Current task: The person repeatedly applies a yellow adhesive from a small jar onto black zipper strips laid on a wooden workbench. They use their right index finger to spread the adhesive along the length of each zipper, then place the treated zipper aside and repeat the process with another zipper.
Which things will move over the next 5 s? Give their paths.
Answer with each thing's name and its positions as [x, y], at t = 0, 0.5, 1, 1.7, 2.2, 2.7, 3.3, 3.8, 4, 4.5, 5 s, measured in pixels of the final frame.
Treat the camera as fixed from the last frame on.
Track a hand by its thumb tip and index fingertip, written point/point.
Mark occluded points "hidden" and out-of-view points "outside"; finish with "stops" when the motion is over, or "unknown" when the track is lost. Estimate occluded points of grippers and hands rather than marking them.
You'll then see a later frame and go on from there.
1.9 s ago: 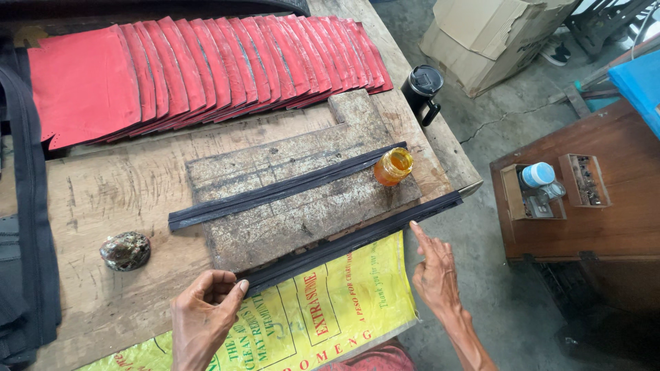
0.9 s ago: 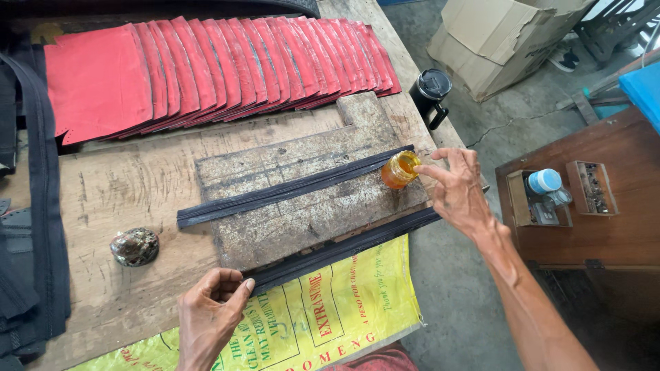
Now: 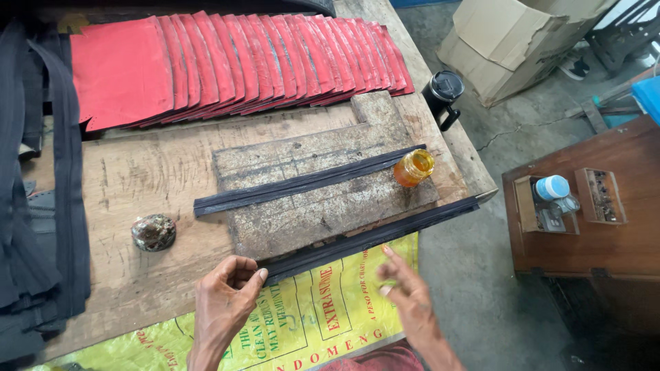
right hand: [384, 289]/[387, 253] [361, 298]/[376, 245] [346, 309]/[332, 261] [371, 296]/[360, 251] [447, 190]/[428, 173] [448, 175]/[426, 168] [354, 294]/[353, 253] [326, 314]/[345, 258] [329, 313]/[348, 258] [310, 330]/[291, 275] [330, 316]/[298, 273]

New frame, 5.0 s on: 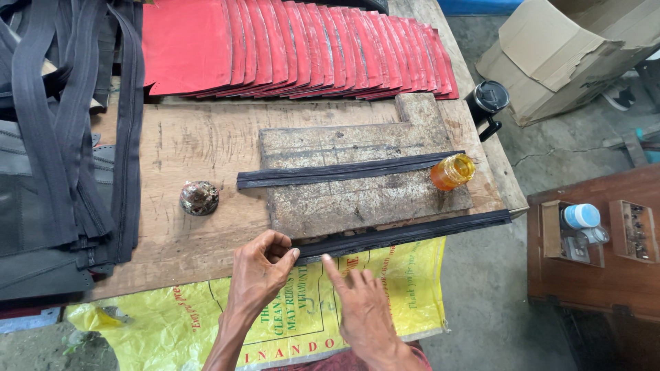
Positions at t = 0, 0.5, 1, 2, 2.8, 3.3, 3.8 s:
right hand: [354, 303]/[330, 258] [407, 290]/[395, 245] [404, 301]/[396, 243] [391, 271]/[375, 256] [493, 271]/[488, 228] [479, 271]/[469, 231] [454, 276]/[438, 237]

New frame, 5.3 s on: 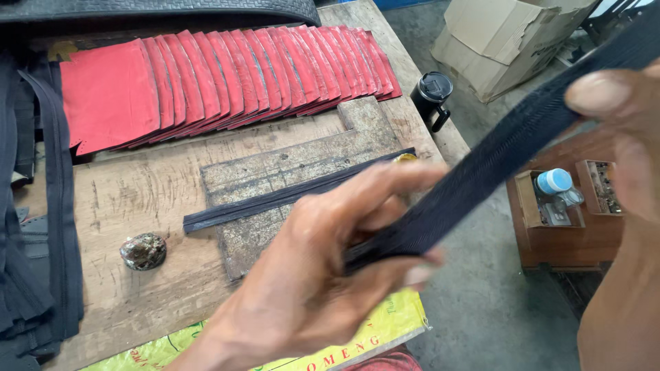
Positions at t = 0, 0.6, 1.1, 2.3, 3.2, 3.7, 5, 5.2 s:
black zipper strip: [505, 149] [358, 238] [365, 245] [362, 245] stops
left hand: [427, 282]/[435, 181] [260, 290]/[260, 263] [257, 289]/[245, 285] [252, 287]/[240, 278] [252, 290]/[241, 280] [252, 291]/[241, 282] [254, 292]/[245, 276] [256, 292]/[247, 277]
right hand: [563, 82]/[609, 6] [465, 199]/[477, 180] [469, 206]/[484, 190] [444, 217]/[482, 198] [382, 264]/[381, 243] [332, 296]/[316, 276] [434, 182]/[410, 166] [437, 189]/[414, 173]

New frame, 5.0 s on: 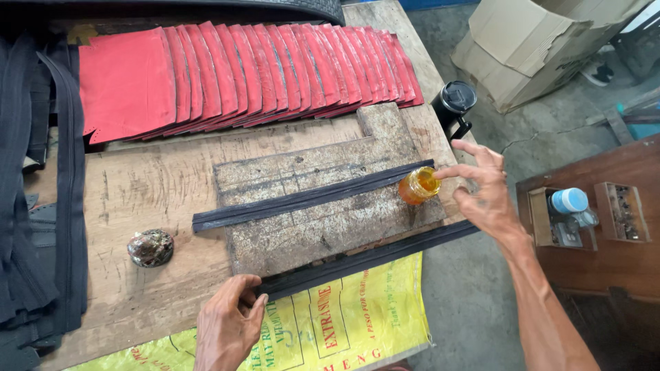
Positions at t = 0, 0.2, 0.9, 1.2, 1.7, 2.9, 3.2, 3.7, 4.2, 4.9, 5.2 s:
right hand: [458, 194]/[434, 176] [461, 203]/[438, 184] [485, 269]/[491, 228] [485, 267]/[491, 223] [479, 274]/[477, 229] [484, 258]/[472, 230] [501, 255]/[492, 223] [476, 263]/[469, 232] [484, 218]/[463, 200] [480, 185]/[458, 187] [497, 245]/[497, 220]

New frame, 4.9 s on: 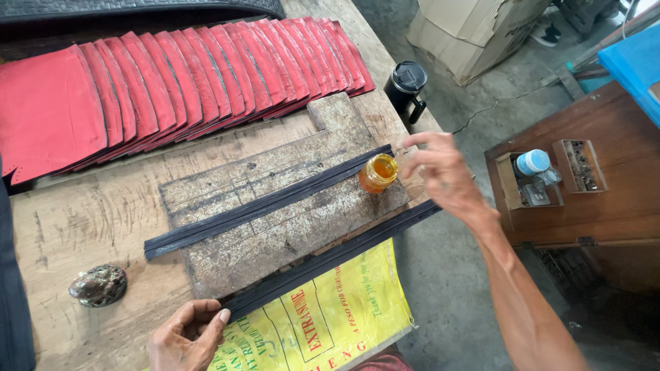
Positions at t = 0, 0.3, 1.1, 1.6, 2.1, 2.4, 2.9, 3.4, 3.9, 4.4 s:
right hand: [431, 172]/[411, 176] [459, 226]/[455, 202] [434, 258]/[432, 218] [424, 267]/[401, 234] [455, 247]/[434, 214] [463, 241]/[445, 208] [424, 194]/[395, 175] [420, 184]/[392, 166] [449, 227]/[445, 212] [388, 283]/[400, 232]

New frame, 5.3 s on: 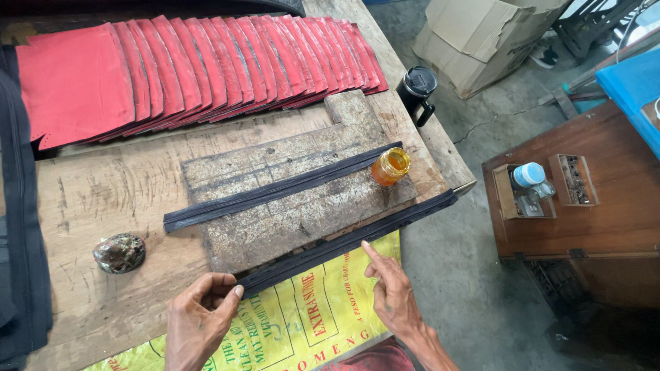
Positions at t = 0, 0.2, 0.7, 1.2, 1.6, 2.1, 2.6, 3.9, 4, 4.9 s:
right hand: [380, 283]/[362, 244] [367, 291]/[349, 249] [427, 181]/[410, 171] [425, 171]/[404, 165] [436, 174]/[411, 170] [338, 306]/[349, 248] [324, 308]/[347, 251] [305, 328]/[270, 283] [307, 325]/[275, 282] [327, 312]/[307, 276]

